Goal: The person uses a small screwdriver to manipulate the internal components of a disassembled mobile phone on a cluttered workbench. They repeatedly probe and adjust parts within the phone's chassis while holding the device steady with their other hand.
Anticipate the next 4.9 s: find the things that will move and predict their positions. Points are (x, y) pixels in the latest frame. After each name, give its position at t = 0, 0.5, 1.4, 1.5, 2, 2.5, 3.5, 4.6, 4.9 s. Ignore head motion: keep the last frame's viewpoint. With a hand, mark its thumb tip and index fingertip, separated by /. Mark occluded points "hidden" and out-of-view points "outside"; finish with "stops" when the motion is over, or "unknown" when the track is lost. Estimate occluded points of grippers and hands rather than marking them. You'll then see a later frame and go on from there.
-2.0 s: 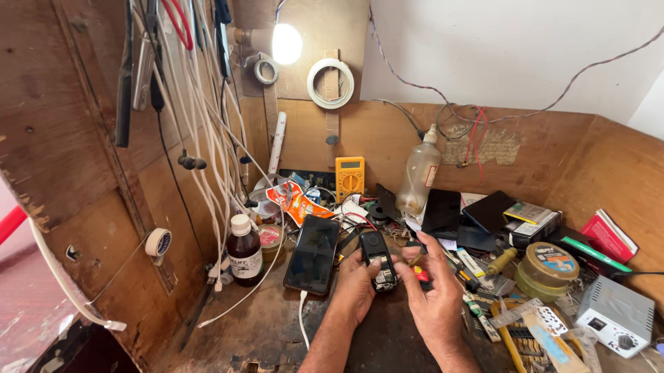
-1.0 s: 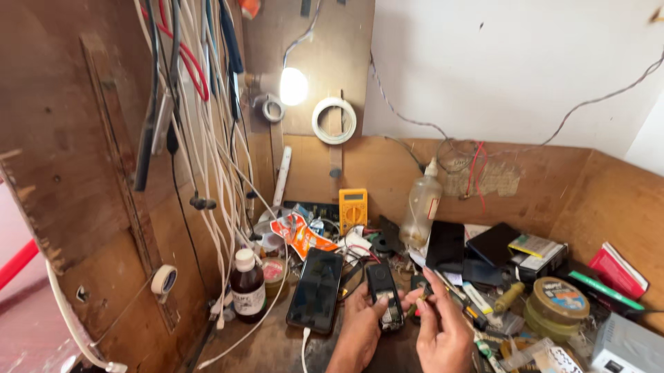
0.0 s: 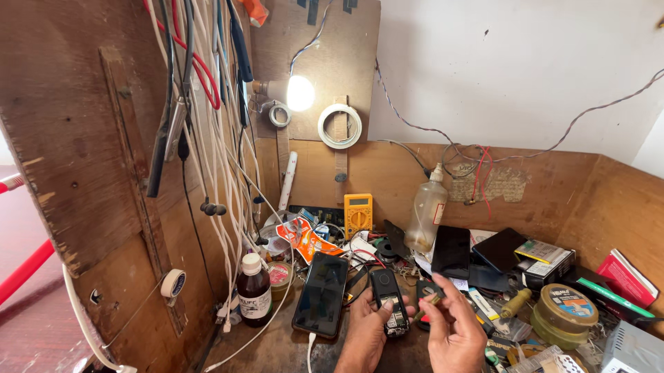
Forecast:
small black opened mobile phone: (390, 303) (390, 302) (391, 292) (390, 292) (389, 290) (389, 291) (388, 294) (389, 289) (392, 296)
small brass screwdriver with black cap: (430, 299) (429, 302) (428, 287) (427, 287) (426, 292) (424, 294) (428, 296) (441, 296) (444, 295)
right hand: (426, 302)/(438, 273) (423, 302)/(440, 271) (418, 293)/(431, 267) (419, 289)/(432, 262) (421, 295)/(432, 268) (421, 297)/(430, 268) (424, 295)/(432, 271) (439, 293)/(457, 271) (443, 292)/(460, 271)

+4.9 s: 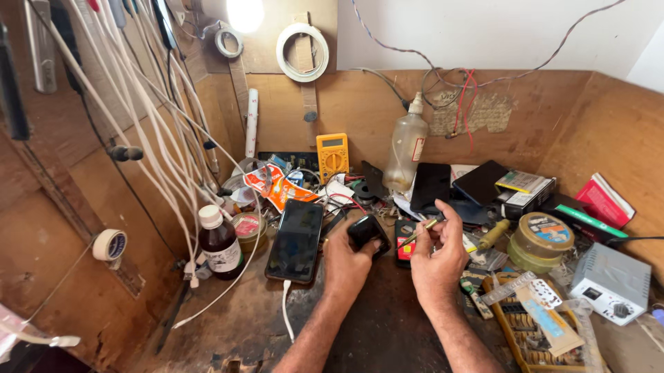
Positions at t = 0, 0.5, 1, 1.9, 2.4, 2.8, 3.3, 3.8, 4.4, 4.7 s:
small black opened mobile phone: (368, 235) (366, 241) (359, 236) (370, 253) (372, 254) stops
small brass screwdriver with black cap: (422, 230) (422, 230) (421, 231) (410, 226) (393, 225) (394, 228) (397, 229) (400, 225) stops
left hand: (377, 243)/(370, 228) (374, 246)/(370, 240) (364, 235)/(342, 223) (372, 250)/(368, 230) (372, 252)/(369, 232) (373, 254)/(371, 233) stops
right hand: (421, 227)/(439, 203) (420, 227)/(437, 203) (420, 227)/(437, 204) (406, 226)/(430, 199) (383, 235)/(397, 204) (385, 238)/(397, 204) (388, 238)/(401, 205) (386, 237)/(403, 202) (393, 229)/(402, 198) (390, 227)/(400, 196)

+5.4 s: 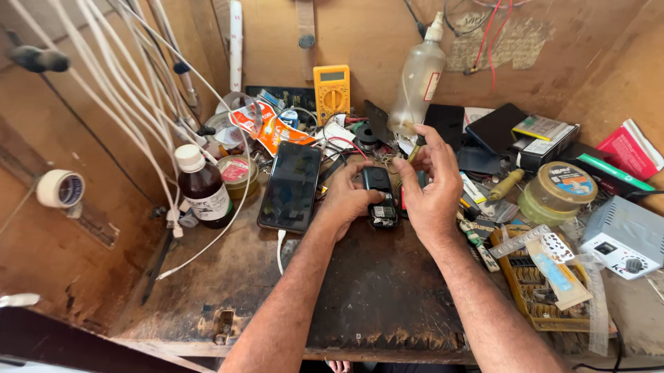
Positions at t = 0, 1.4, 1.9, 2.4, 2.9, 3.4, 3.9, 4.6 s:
small black opened mobile phone: (380, 197) (379, 192) (379, 192) (378, 191) (372, 164) (383, 176) (372, 162) (373, 182)
small brass screwdriver with black cap: (413, 154) (416, 152) (419, 157) (425, 154) (439, 152) (444, 154) (440, 156) (438, 156)
left hand: (382, 198)/(373, 165) (382, 193)/(373, 154) (382, 193)/(373, 155) (382, 192)/(372, 154) (377, 168)/(375, 150) (366, 183)/(374, 170) (364, 167)/(361, 155) (382, 190)/(374, 158)
right hand: (399, 162)/(418, 129) (406, 160)/(425, 124) (413, 155)/(430, 123) (422, 159)/(453, 113) (431, 160)/(462, 122) (435, 160)/(466, 125) (434, 161)/(464, 128) (431, 156)/(466, 128)

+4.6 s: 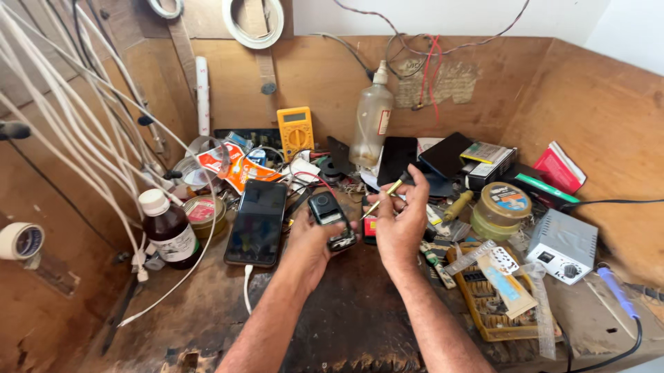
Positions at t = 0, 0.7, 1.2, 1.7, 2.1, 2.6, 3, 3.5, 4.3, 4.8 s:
small brass screwdriver with black cap: (388, 193) (371, 190) (353, 192) (333, 198) (338, 200) (337, 197) stops
left hand: (341, 227)/(332, 198) (346, 242)/(345, 208) (345, 243)/(346, 209) (343, 243)/(344, 212) (345, 245)/(346, 211) (344, 244)/(346, 213) (342, 242)/(344, 214) (343, 243)/(343, 212) (345, 244)/(345, 214) (344, 244)/(346, 217)
right hand: (382, 193)/(408, 167) (366, 189)/(392, 160) (344, 194)/(363, 163) (324, 207)/(335, 174) (332, 209)/(342, 173) (329, 207)/(336, 174) (325, 209)/(342, 174) (332, 199)/(346, 168) stops

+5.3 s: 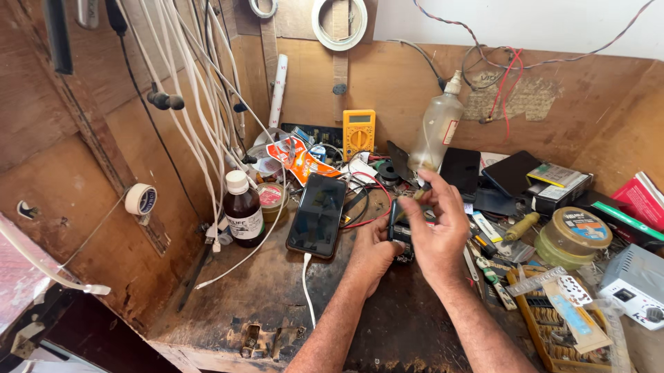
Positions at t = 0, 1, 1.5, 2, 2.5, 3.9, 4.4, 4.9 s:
small black opened mobile phone: (400, 230) (399, 230) (397, 229) (394, 206) (401, 222) (396, 251) stops
small brass screwdriver with black cap: (417, 195) (420, 197) (446, 201) (460, 200) (461, 201) (437, 190) (418, 196) (404, 196)
left hand: (404, 249)/(406, 223) (403, 247)/(405, 214) (402, 245)/(403, 215) (390, 213)/(390, 201) (397, 233)/(397, 217) (401, 235)/(403, 224) stops
right hand: (404, 200)/(420, 171) (406, 205)/(429, 171) (442, 200)/(473, 175) (451, 200)/(483, 178) (452, 200)/(484, 180) (428, 195)/(459, 167) (411, 198)/(433, 169) (391, 199)/(410, 166)

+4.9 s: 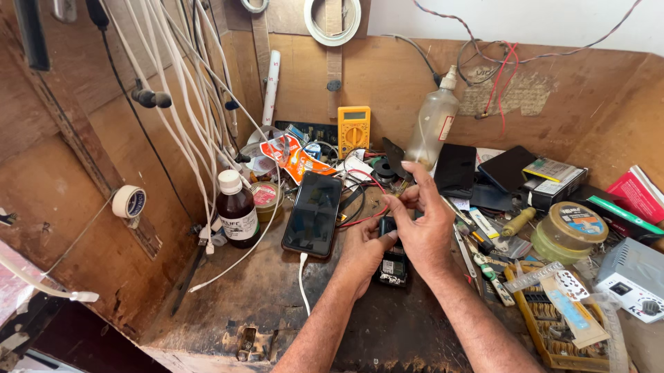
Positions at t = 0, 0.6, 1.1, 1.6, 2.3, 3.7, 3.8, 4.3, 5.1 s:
left hand: (399, 233)/(399, 223) (400, 236)/(401, 222) (401, 238)/(396, 206) (401, 239)/(396, 208) (397, 240)/(391, 208) (400, 239)/(400, 231) stops
right hand: (387, 197)/(405, 163) (381, 201)/(398, 165) (388, 203)/(404, 167) (386, 203)/(403, 167) (377, 207)/(398, 176) (387, 202)/(404, 165) (388, 203)/(402, 165) (393, 200)/(409, 164) (393, 193)/(408, 163)

